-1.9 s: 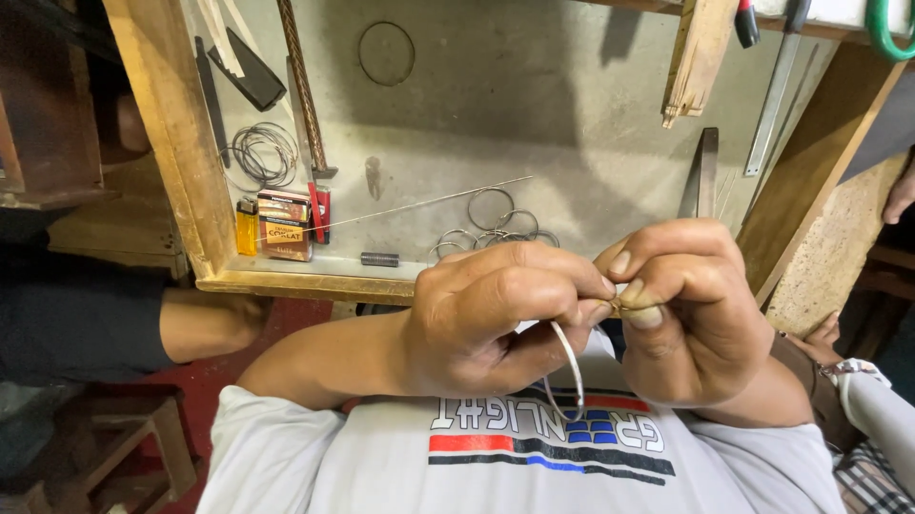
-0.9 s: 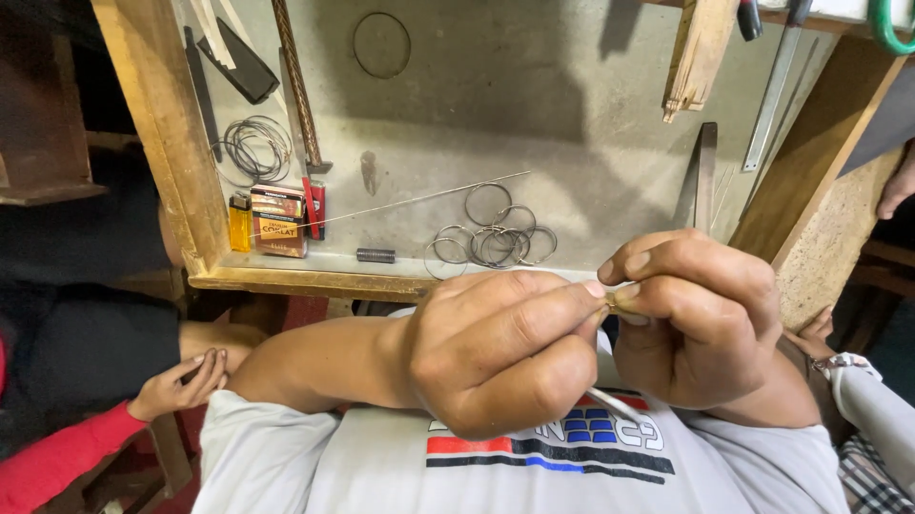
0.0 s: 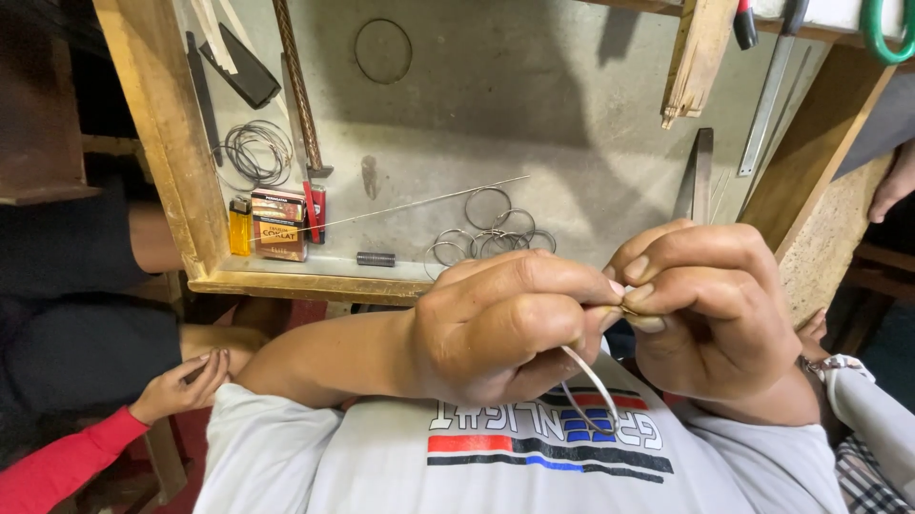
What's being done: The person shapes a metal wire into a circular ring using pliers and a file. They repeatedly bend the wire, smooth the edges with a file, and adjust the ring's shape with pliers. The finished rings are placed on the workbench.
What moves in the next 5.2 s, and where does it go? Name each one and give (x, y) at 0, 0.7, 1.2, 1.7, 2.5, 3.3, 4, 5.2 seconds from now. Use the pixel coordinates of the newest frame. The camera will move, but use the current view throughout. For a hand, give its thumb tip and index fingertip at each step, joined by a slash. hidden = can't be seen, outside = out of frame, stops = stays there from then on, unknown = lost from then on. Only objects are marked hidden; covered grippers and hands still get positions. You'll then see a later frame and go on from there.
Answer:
large silver wire hoop: (586, 383) (554, 327) (566, 315) (566, 315) (549, 299) (547, 261) (569, 294) (572, 313)
red-handled pliers: (768, 14) (768, 14) (768, 14) (768, 14) (768, 14) outside (739, 268) (854, 317)
left hand: (601, 332)/(581, 327) (604, 300)/(576, 273) (595, 286)/(634, 255) (594, 277)/(614, 251) (575, 264)/(594, 248) (577, 230)/(590, 212) (614, 274)/(619, 272) (606, 287)/(620, 279)
right hand: (653, 318)/(643, 294) (651, 299)/(646, 268) (666, 280)/(655, 252) (646, 281)/(657, 266) outside (848, 14)/outside (744, 206)/(718, 166) (809, 231)/(775, 187)

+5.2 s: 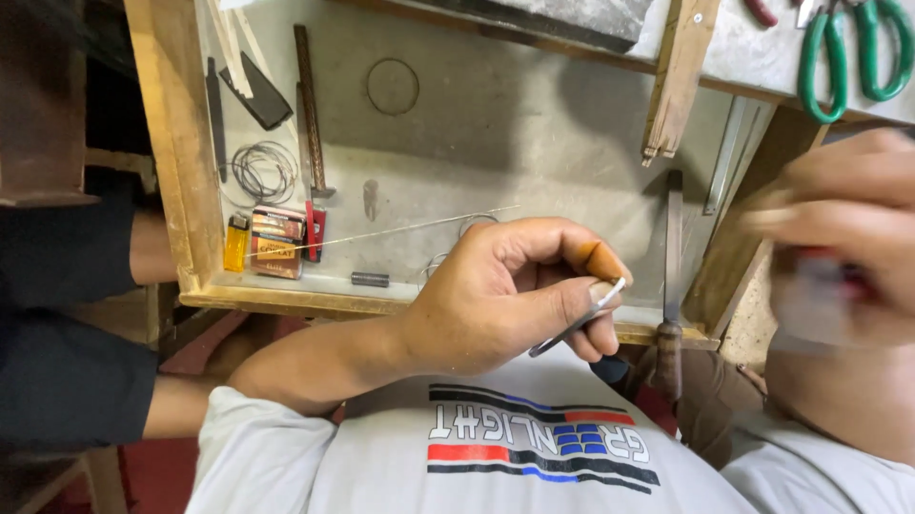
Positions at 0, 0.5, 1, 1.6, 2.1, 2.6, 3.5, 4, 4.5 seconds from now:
large silver wire hoop: (578, 317) (581, 310) (587, 319) (587, 321) (584, 319) (579, 316) (591, 312) (608, 316) (636, 312)
red-handled pliers: (821, 283) (826, 279) (748, 271) (682, 275) (755, 275) (700, 268) (804, 249) (861, 261) (775, 401)
left hand: (610, 292)/(620, 287) (609, 291)/(616, 281) (613, 300)/(624, 289) (614, 301)/(622, 293) (611, 298)/(617, 287) (608, 293)/(612, 284) (615, 293)/(616, 283) (606, 277)/(611, 257) (612, 293)/(618, 255)
right hand: (775, 249)/(746, 214) (755, 269)/(737, 199) (714, 265)/(690, 208) (699, 263)/(680, 215) (754, 215)/(739, 205) (735, 280)/(702, 210) (761, 221)/(730, 211) (765, 313)/(725, 248) (674, 342)/(676, 328)

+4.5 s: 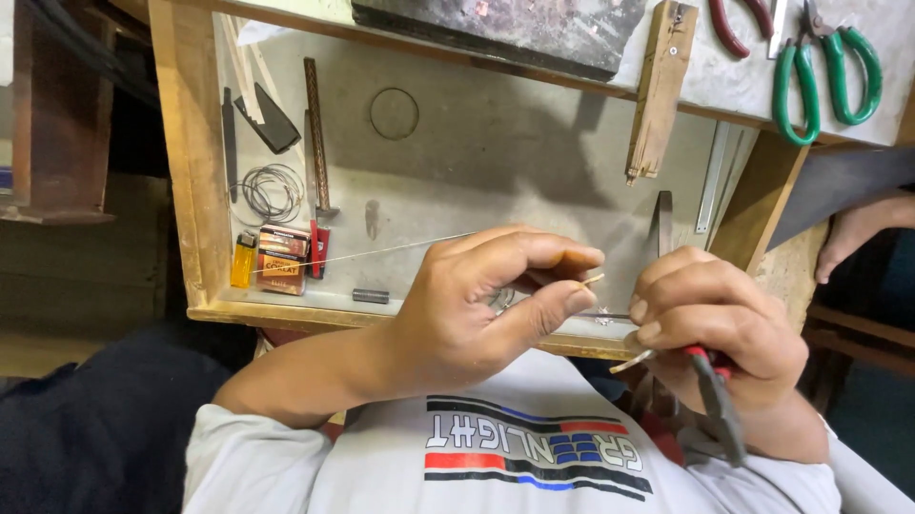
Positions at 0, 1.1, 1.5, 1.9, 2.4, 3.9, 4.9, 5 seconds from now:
large silver wire hoop: (608, 316) (584, 290) (581, 287) (568, 274) (578, 267) (566, 262) (578, 259) (576, 262)
red-handled pliers: (709, 378) (663, 319) (665, 325) (656, 319) (641, 317) (619, 321) (645, 316) (645, 317)
left hand: (583, 296)/(589, 262) (568, 300)/(579, 282) (575, 316)/(585, 287) (578, 308)/(582, 283) (554, 294)/(574, 270) (557, 308)/(570, 276) (562, 291)/(577, 272) (563, 288)/(577, 272)
right hand: (645, 344)/(647, 331) (650, 321)/(639, 288) (656, 333)/(638, 296) (652, 327)/(637, 286) (639, 333)/(630, 288) (622, 338)/(613, 300) (643, 336)/(628, 294) (643, 335)/(627, 291)

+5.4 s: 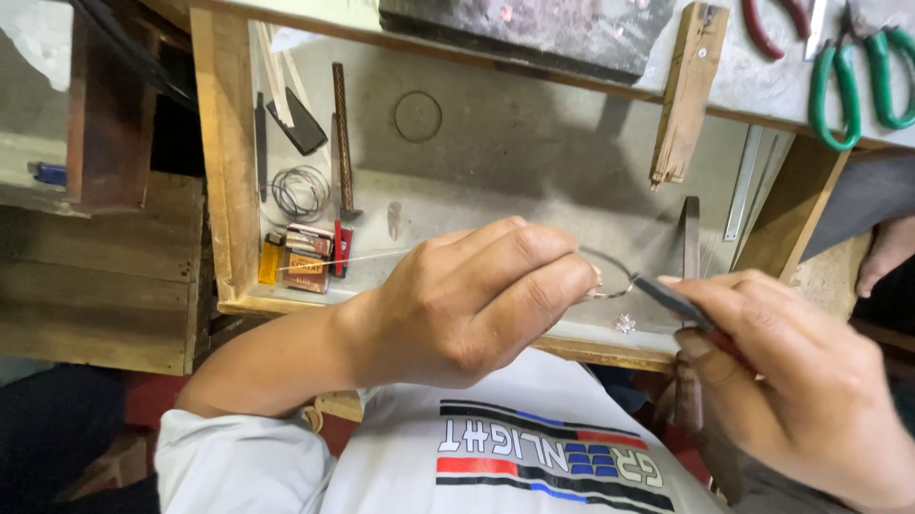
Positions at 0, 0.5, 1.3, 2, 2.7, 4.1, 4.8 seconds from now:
large silver wire hoop: (593, 271) (603, 297) (595, 289) (591, 279) (589, 265) (583, 252) (573, 304)
red-handled pliers: (692, 313) (671, 323) (665, 328) (660, 326) (658, 318) (643, 314) (691, 289)
left hand: (575, 286)/(585, 270) (589, 291)/(589, 276) (573, 294)/(578, 282) (572, 283)/(579, 284) (590, 293)/(587, 265) (566, 304)/(587, 267) (574, 270)/(594, 237)
right hand: (692, 331)/(670, 282) (673, 345)/(640, 305) (664, 350)/(642, 308) (655, 344)/(633, 306) (652, 335)/(644, 293) (639, 327)/(630, 287) (658, 274)/(668, 248)

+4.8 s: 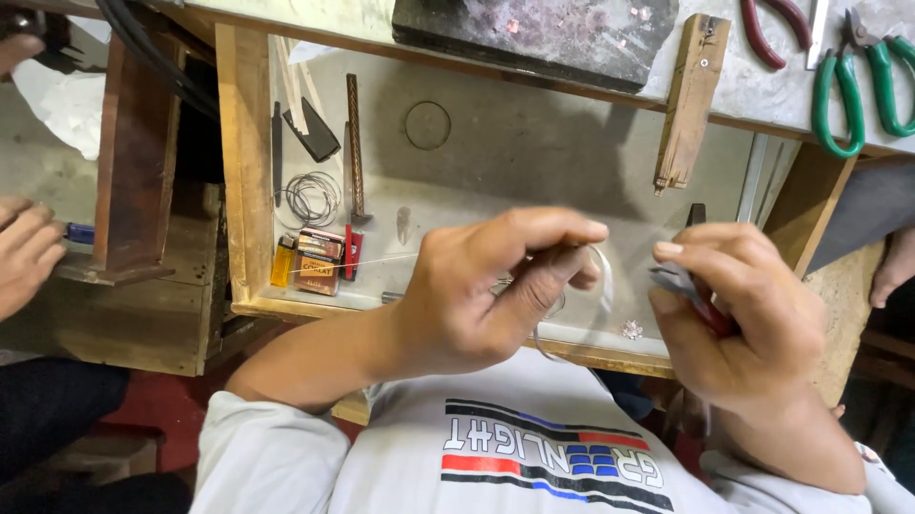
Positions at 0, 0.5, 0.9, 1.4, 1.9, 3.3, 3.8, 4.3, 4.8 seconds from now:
large silver wire hoop: (575, 303) (566, 309) (565, 315) (564, 323) (569, 329) (576, 327) (565, 316) (576, 278) (559, 265)
red-handled pliers: (692, 293) (680, 259) (671, 268) (663, 285) (660, 285) (667, 272) (720, 243) (648, 320) (659, 308)
left hand: (576, 270)/(595, 239) (577, 281)/(583, 270) (582, 301)/(569, 272) (585, 317)/(576, 287) (585, 320)/(579, 292) (560, 293)/(549, 285) (551, 279)/(549, 268) (554, 301)/(557, 289) (548, 301)/(552, 288)
right hand: (660, 278)/(670, 252) (692, 230)/(667, 222) (674, 236)/(652, 232) (657, 276)/(643, 250) (660, 302)/(636, 254) (687, 264)/(654, 240) (731, 242)/(692, 202) (610, 344)/(613, 281) (639, 320)/(621, 280)

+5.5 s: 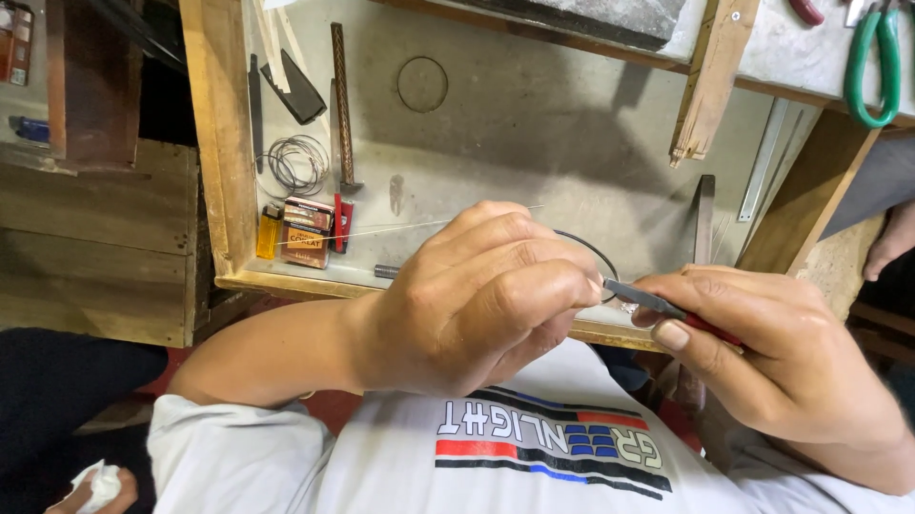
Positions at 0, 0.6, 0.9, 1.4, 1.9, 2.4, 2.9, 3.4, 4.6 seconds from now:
large silver wire hoop: (583, 267) (589, 269) (591, 272) (591, 275) (599, 268) (582, 313) (581, 313) (590, 316) (572, 302)
red-handled pliers: (672, 310) (674, 312) (674, 317) (670, 318) (693, 307) (692, 262) (696, 253) (695, 259) (686, 246)
left hand: (572, 303)/(582, 290) (577, 303)/(578, 297) (572, 315)/(580, 306) (568, 317)/(569, 309) (571, 313)/(558, 301) (579, 268)/(603, 231) (594, 285)/(593, 260) (590, 287)/(584, 265) (588, 288)/(562, 255)
right hand: (667, 326)/(632, 299) (673, 336)/(636, 303) (683, 340)/(634, 308) (679, 344)/(635, 313) (685, 329)/(645, 287) (700, 242)/(687, 221) (716, 235)/(687, 213) (719, 242)/(677, 222) (693, 223)/(664, 207)

